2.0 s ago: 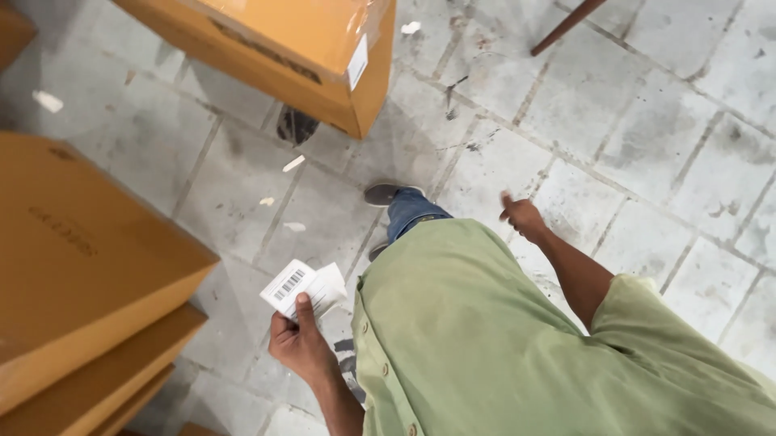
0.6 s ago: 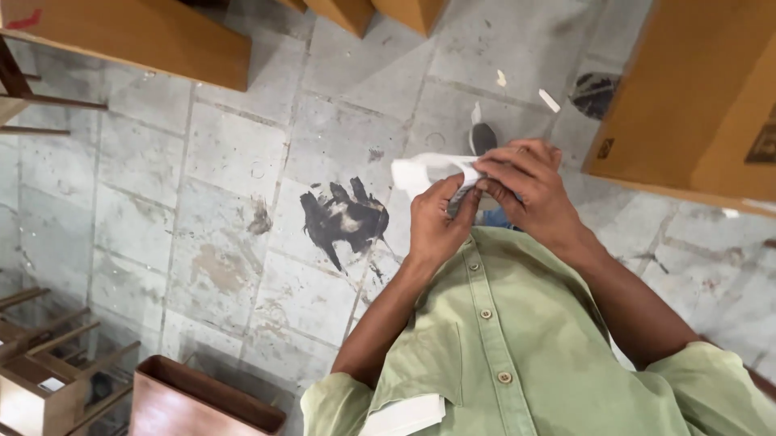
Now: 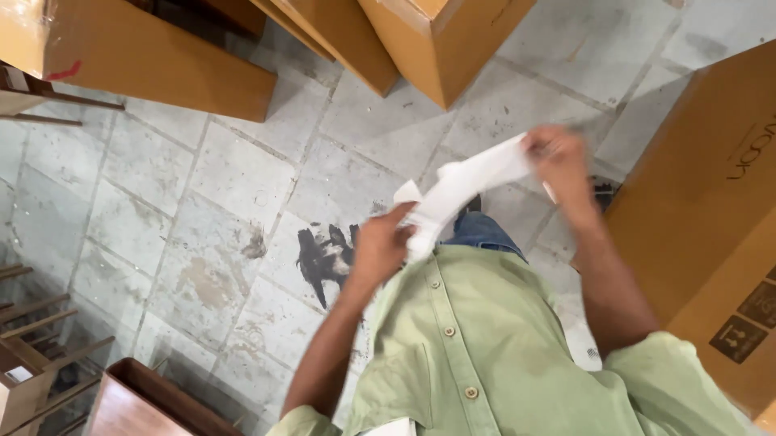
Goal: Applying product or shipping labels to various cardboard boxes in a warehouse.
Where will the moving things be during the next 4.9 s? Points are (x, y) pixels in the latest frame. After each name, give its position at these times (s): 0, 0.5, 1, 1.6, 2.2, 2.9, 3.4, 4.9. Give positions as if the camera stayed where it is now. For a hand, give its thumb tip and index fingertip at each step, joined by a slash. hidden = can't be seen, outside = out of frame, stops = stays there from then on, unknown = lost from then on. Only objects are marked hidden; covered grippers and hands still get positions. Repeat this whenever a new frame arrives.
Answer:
strip of white barcode labels: (446, 200) (324, 154) (345, 100) (370, 76) (381, 48) (389, 38) (386, 40) (232, 160)
white barcode label: (500, 163) (420, 76) (407, 75) (451, 44) (448, 29) (447, 25) (445, 27) hidden
left hand: (411, 232)/(411, 203) (404, 149)/(417, 133) (377, 134)/(390, 118) (387, 102)/(431, 76) (401, 68)/(450, 41) (413, 53)/(459, 23) (419, 50)/(458, 14) (239, 129)/(247, 98)
right hand: (531, 151)/(527, 144) (423, 141)/(424, 112) (430, 102)/(433, 98) (467, 43)/(465, 43) (455, 31)/(456, 31) (455, 28)/(455, 29) (452, 28)/(454, 30) (415, 58)/(466, 16)

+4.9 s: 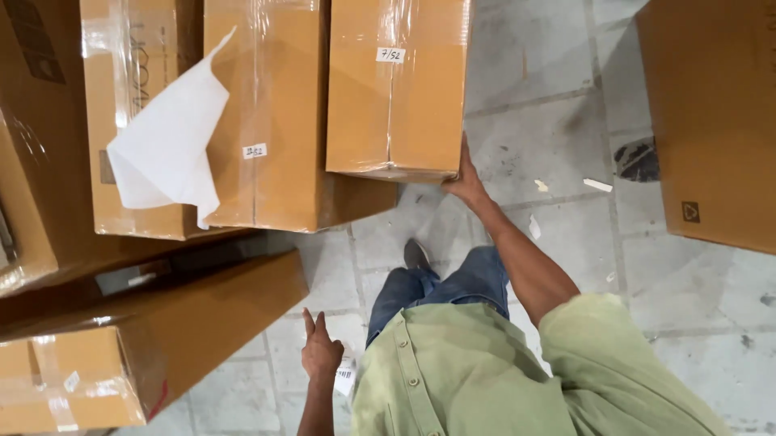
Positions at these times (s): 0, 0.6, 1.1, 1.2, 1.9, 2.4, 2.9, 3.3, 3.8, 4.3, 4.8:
strip of white barcode labels: (344, 379) (354, 297) (376, 388) (360, 390) (281, 265) (352, 193) (396, 177) (334, 232) (352, 306) (398, 334) (407, 283)
tall brown Swoon cardboard box: (398, 85) (398, 85) (398, 85) (398, 85) (423, 16) outside outside (498, 113) stops
white barcode label: hidden hidden hidden hidden hidden hidden hidden hidden hidden (425, 347) (569, 266)
small white handwritten number sticker: (390, 55) hidden hidden hidden (400, 50) (489, 15) (519, 12) hidden hidden hidden hidden
left hand: (332, 345)/(319, 312) (348, 311)/(313, 282) (379, 408)/(382, 396) (367, 404)/(371, 391) (284, 273)/(282, 274) (351, 212)/(345, 204) (395, 198)/(392, 197) (334, 257)/(345, 247) (364, 328)/(365, 317) (419, 355)/(427, 338) (349, 314)/(359, 271)
right hand: (442, 185)/(463, 127) (367, 328)/(401, 263) (418, 363)/(432, 331) (427, 356)/(445, 326) (466, 147)/(481, 146) (602, 94)/(601, 87) (631, 72)/(654, 68) (333, 280)/(326, 259) (367, 324)/(369, 314) (429, 342)/(432, 334) (615, 277)/(609, 277)

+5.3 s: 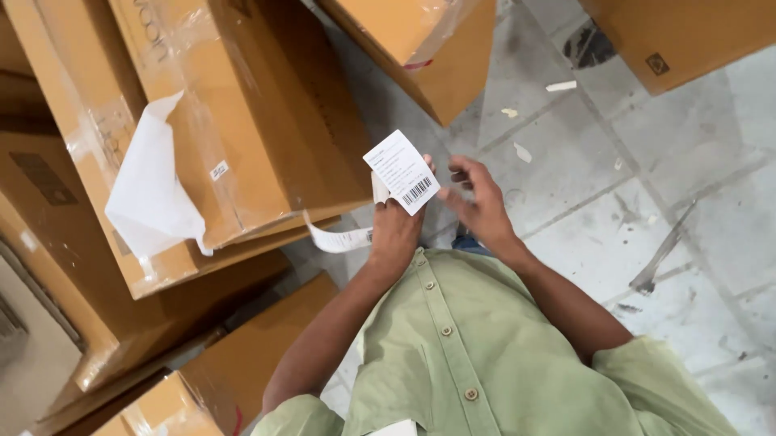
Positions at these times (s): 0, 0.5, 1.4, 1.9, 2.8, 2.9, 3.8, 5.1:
strip of white barcode labels: (342, 239) (369, 172) (351, 109) (361, 92) (356, 80) (357, 81) (341, 137) (315, 137)
white barcode label: (401, 172) (410, 133) (434, 90) (424, 80) (422, 76) (421, 76) (415, 71) hidden
left hand: (413, 209)/(424, 176) (425, 176)/(426, 164) (370, 135)/(407, 113) (375, 117)/(418, 100) (386, 98)/(423, 69) (389, 99)/(424, 69) (374, 150)/(380, 139) (322, 149)/(321, 107)
right hand: (434, 207)/(438, 173) (443, 149)/(442, 148) (456, 83)/(455, 85) (438, 76)/(438, 76) (435, 74)/(435, 73) (435, 74)/(434, 72) (398, 99)/(442, 66) outside

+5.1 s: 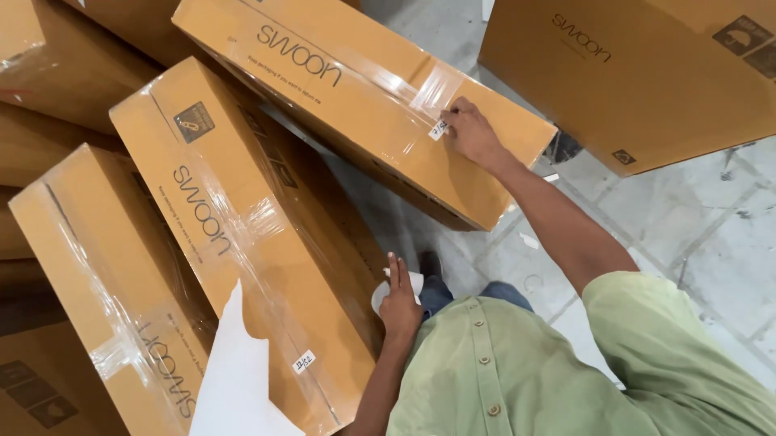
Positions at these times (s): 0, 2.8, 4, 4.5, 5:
strip of white barcode labels: (398, 291) outside outside outside outside
left hand: (406, 300)/(399, 260) outside outside outside outside
right hand: (450, 131)/(441, 117) outside outside outside outside

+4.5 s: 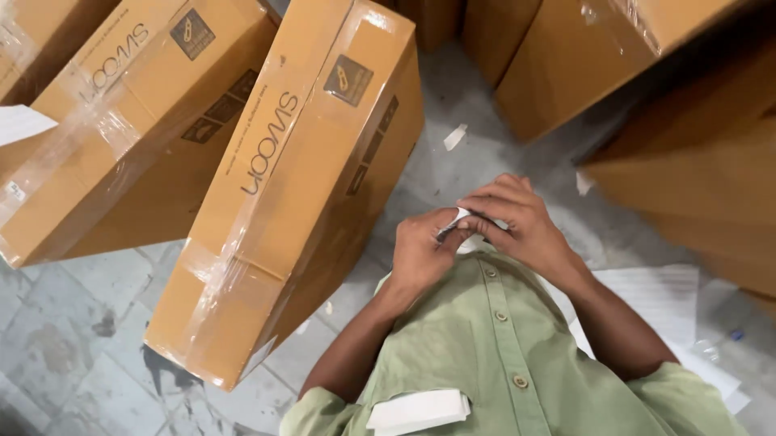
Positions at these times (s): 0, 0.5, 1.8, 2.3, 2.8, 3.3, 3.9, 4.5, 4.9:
strip of white barcode labels: (456, 223) (458, 112) (467, 177) (410, 152) (424, 93) (444, 36) (438, 41) (444, 35) (444, 31)
white barcode label: hidden (459, 111) (442, 132) (444, 73) (434, 36) (408, 59) (406, 66) (405, 47) (403, 44)
left hand: (470, 225)/(467, 217) (465, 107)/(456, 96) (473, 128)/(432, 108) (427, 160)/(402, 127) (443, 106)/(448, 59) (457, 61)/(455, 20) (453, 62)/(444, 26) (448, 62)/(424, 26) (443, 56)/(415, 23)
right hand: (465, 222)/(462, 200) (454, 96)/(446, 93) (476, 85)/(447, 77) (464, 46)/(455, 44) (433, 25)/(425, 28) (403, 48)/(399, 54) stops

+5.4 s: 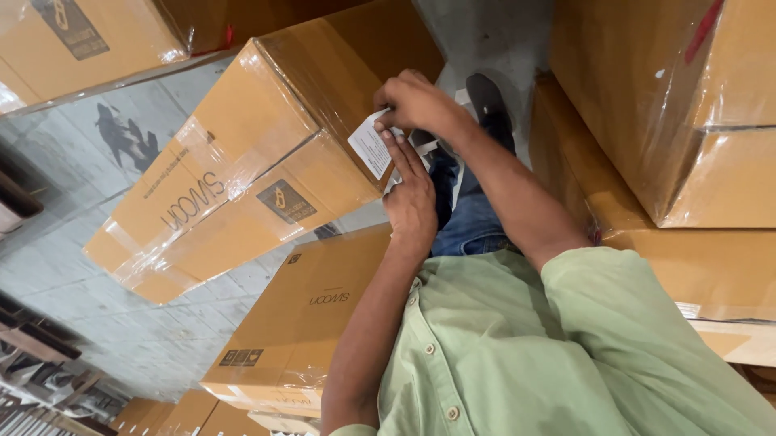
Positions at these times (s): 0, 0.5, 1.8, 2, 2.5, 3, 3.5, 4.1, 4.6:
strip of white barcode labels: (418, 155) hidden (318, 253) (288, 276) (249, 355) (273, 408) (313, 422) (330, 428) (346, 424)
tall brown Swoon cardboard box: (255, 163) (255, 163) (279, 165) (260, 202) (257, 298) (260, 307) outside stops
white barcode label: (373, 144) (378, 143) hidden hidden hidden hidden hidden (356, 435) (356, 435)
left hand: (411, 184)/(395, 139) (406, 227)/(409, 200) (306, 243)/(304, 225) (286, 276)/(289, 265) (247, 354)/(251, 350) (289, 413)/(276, 416) (328, 434)/(300, 435) (352, 423)/(315, 430) (369, 416)/(335, 422)
right hand: (378, 125)/(383, 110) (391, 180)/(379, 114) outside (346, 56)/(343, 43) (368, 306)/(376, 285) (371, 303)/(373, 272) (311, 412)/(287, 402) (343, 433)/outside (358, 425)/(347, 435)

